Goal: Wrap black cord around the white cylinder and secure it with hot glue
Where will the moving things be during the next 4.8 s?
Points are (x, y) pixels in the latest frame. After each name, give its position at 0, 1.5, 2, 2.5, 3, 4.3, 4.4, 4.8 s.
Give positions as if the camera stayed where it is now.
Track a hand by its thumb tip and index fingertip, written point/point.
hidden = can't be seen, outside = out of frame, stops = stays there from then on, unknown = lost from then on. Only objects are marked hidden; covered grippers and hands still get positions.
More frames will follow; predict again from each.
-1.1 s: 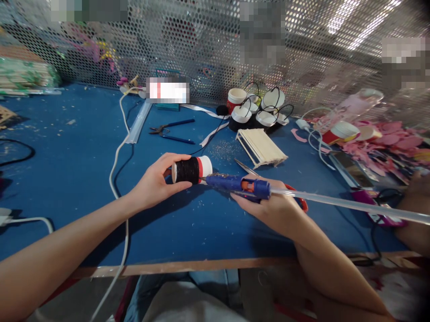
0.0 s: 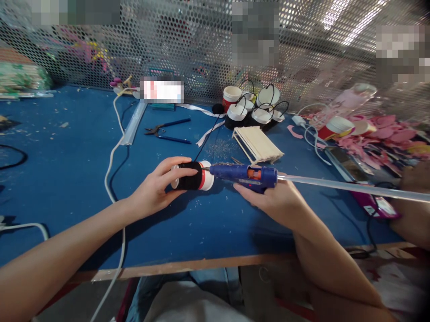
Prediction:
white and red cup wrapped in black cord: (193, 176) (190, 173) (190, 172) (190, 175) (199, 188) (203, 193) (203, 192) (197, 179)
blue hot glue gun: (249, 175) (248, 172) (273, 128) (259, 131) (266, 142) stops
black cord: (206, 139) (206, 139) (206, 139) (206, 139) (206, 139) (214, 146) (214, 146) (213, 142)
left hand: (184, 187)/(194, 174) (187, 187)/(188, 161) (187, 184)/(185, 160) (189, 187)/(187, 161) (190, 200)/(200, 177) (193, 207)/(202, 181) (193, 205)/(202, 182) (189, 193)/(194, 170)
right hand: (238, 183)/(239, 186) (233, 187)/(238, 189) (264, 135)/(267, 149) (257, 135)/(271, 146) (206, 151)/(198, 170) (203, 163)/(212, 172) (203, 163)/(212, 173) (214, 154)/(208, 163)

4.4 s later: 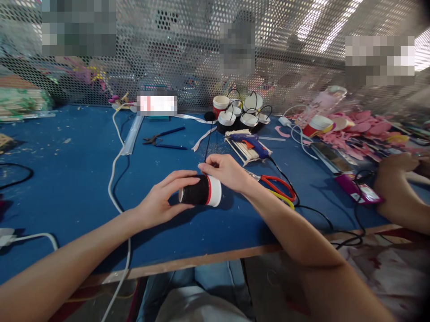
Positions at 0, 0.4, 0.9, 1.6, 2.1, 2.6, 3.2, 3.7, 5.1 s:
white and red cup wrapped in black cord: (200, 191) (194, 180) (191, 184) (197, 193) (199, 195) (202, 206) (196, 193) (191, 187) (187, 176)
blue hot glue gun: (251, 142) (251, 142) (251, 142) (251, 142) (251, 142) (251, 142) (251, 142) (250, 138) (230, 170)
black cord: (207, 149) (206, 146) (203, 148) (205, 152) (203, 153) (195, 151) (198, 141) stops
left hand: (192, 203)/(199, 182) (187, 193)/(191, 172) (191, 193)/(190, 172) (195, 206)/(197, 180) (196, 209)/(201, 183) (197, 222)/(204, 187) (194, 209)/(195, 181) (190, 202)/(189, 174) (181, 185)/(187, 170)
right hand: (198, 165)/(207, 174) (207, 156)/(203, 165) (199, 185)/(198, 171) (196, 170)/(204, 175) (197, 172)/(204, 177) (186, 174)/(194, 177) (263, 126)/(259, 130) (255, 148)/(256, 146) (225, 182)/(222, 178)

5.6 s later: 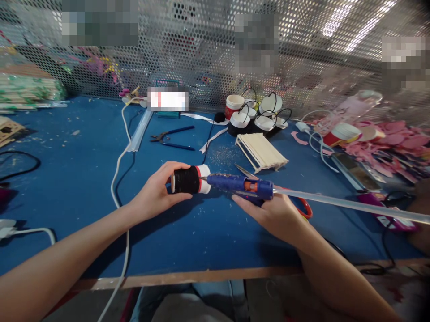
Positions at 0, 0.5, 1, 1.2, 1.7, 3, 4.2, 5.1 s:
white and red cup wrapped in black cord: (191, 180) (191, 181) (191, 181) (191, 180) (194, 182) (192, 181) (198, 187) (192, 180)
blue hot glue gun: (245, 186) (245, 189) (245, 189) (247, 187) (248, 183) (247, 186) (247, 180) (263, 142)
left hand: (190, 195)/(190, 169) (191, 195)/(189, 169) (190, 196)/(191, 170) (189, 192)/(192, 171) (189, 191)/(196, 177) (190, 194)/(195, 172) (191, 197)/(200, 184) (192, 196)/(188, 169)
right hand: (235, 197)/(235, 196) (237, 197)/(235, 196) (237, 198)/(237, 196) (237, 198)/(238, 190) (237, 194)/(237, 188) (239, 196)/(240, 194) (237, 191)/(236, 187) (264, 145)/(271, 149)

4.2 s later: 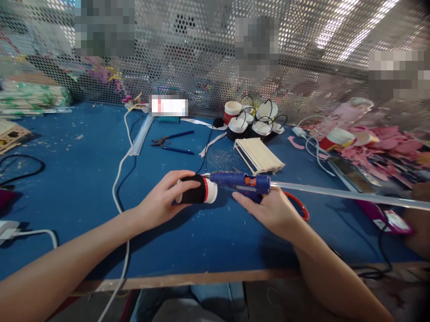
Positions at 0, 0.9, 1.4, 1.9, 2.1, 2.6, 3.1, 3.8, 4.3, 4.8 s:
white and red cup wrapped in black cord: (198, 190) (192, 183) (206, 204) (204, 208) (205, 212) (208, 215) (208, 210) (201, 197) (200, 199) (201, 203)
blue hot glue gun: (244, 182) (260, 146) (268, 155) stops
black cord: (206, 150) (206, 150) (213, 159) (227, 172) (227, 172) (222, 169) (219, 166) (216, 160) (212, 162) (212, 162)
left hand: (190, 199)/(200, 186) (191, 199)/(188, 172) (191, 210)/(208, 204) (199, 225)/(205, 192) (199, 228)/(206, 195) (199, 233)/(209, 200) (199, 226)/(209, 200) (195, 210)/(198, 182) (198, 208)/(198, 185) (198, 217)/(201, 190)
right hand: (235, 193)/(234, 189) (262, 149)/(269, 153) (211, 168)/(196, 190) (224, 169)/(226, 178) (224, 168)/(226, 176) (216, 173)/(220, 182) (210, 178)/(215, 187) (208, 175)/(214, 182) (206, 179)/(211, 184) (207, 179)/(212, 185)

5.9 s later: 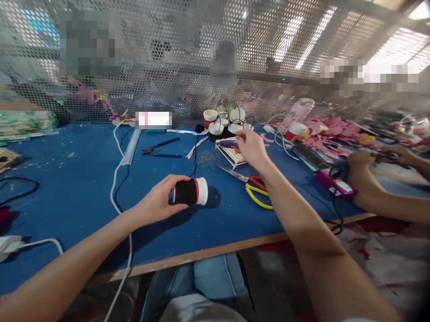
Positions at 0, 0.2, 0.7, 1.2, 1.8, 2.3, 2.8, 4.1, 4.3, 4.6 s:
white and red cup wrapped in black cord: (189, 191) (187, 188) (186, 185) (184, 178) (184, 180) (180, 177) (180, 178) (180, 178) (181, 179) (186, 184)
blue hot glue gun: (236, 146) (233, 146) (237, 139) (218, 166) (217, 169) (218, 173) (217, 176) (219, 175) (220, 173) (219, 171)
left hand: (185, 205)/(190, 181) (183, 200)/(188, 179) (185, 195)/(187, 177) (179, 189)/(184, 176) (181, 190)/(184, 174) (181, 187)/(178, 169) (181, 186)/(177, 169) (181, 186)/(177, 170) (182, 189)/(179, 170) (186, 194)/(186, 175)
right hand: (236, 143)/(232, 141) (240, 152)/(240, 151) (235, 153)/(237, 150) (215, 179)/(222, 183) (214, 180)/(220, 183) (214, 184)/(214, 181) (216, 185)/(217, 183) (216, 185)/(218, 185) (216, 183)/(217, 181) (215, 180)/(219, 182)

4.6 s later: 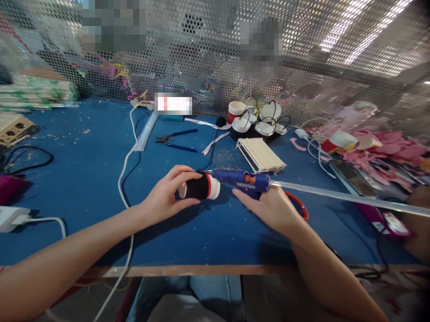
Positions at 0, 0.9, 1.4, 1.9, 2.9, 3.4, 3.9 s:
white and red cup wrapped in black cord: (200, 187) (197, 180) (203, 187) (201, 189) (206, 195) (205, 192) (202, 189)
blue hot glue gun: (244, 181) (264, 146) (269, 152) stops
black cord: (213, 147) (213, 147) (213, 143) (221, 156) (216, 153) (215, 150) (214, 149)
left hand: (198, 199)/(202, 177) (195, 193)/(196, 170) (196, 201)/(205, 184) (199, 200)/(201, 174) (199, 211)/(205, 183) (199, 207)/(205, 175) (198, 204)/(203, 178)
right hand: (235, 189)/(238, 192) (265, 149)/(273, 154) (209, 154)/(196, 176) (218, 151)/(221, 161) (206, 162)/(210, 172) (206, 165)/(211, 174) (205, 165)/(209, 171)

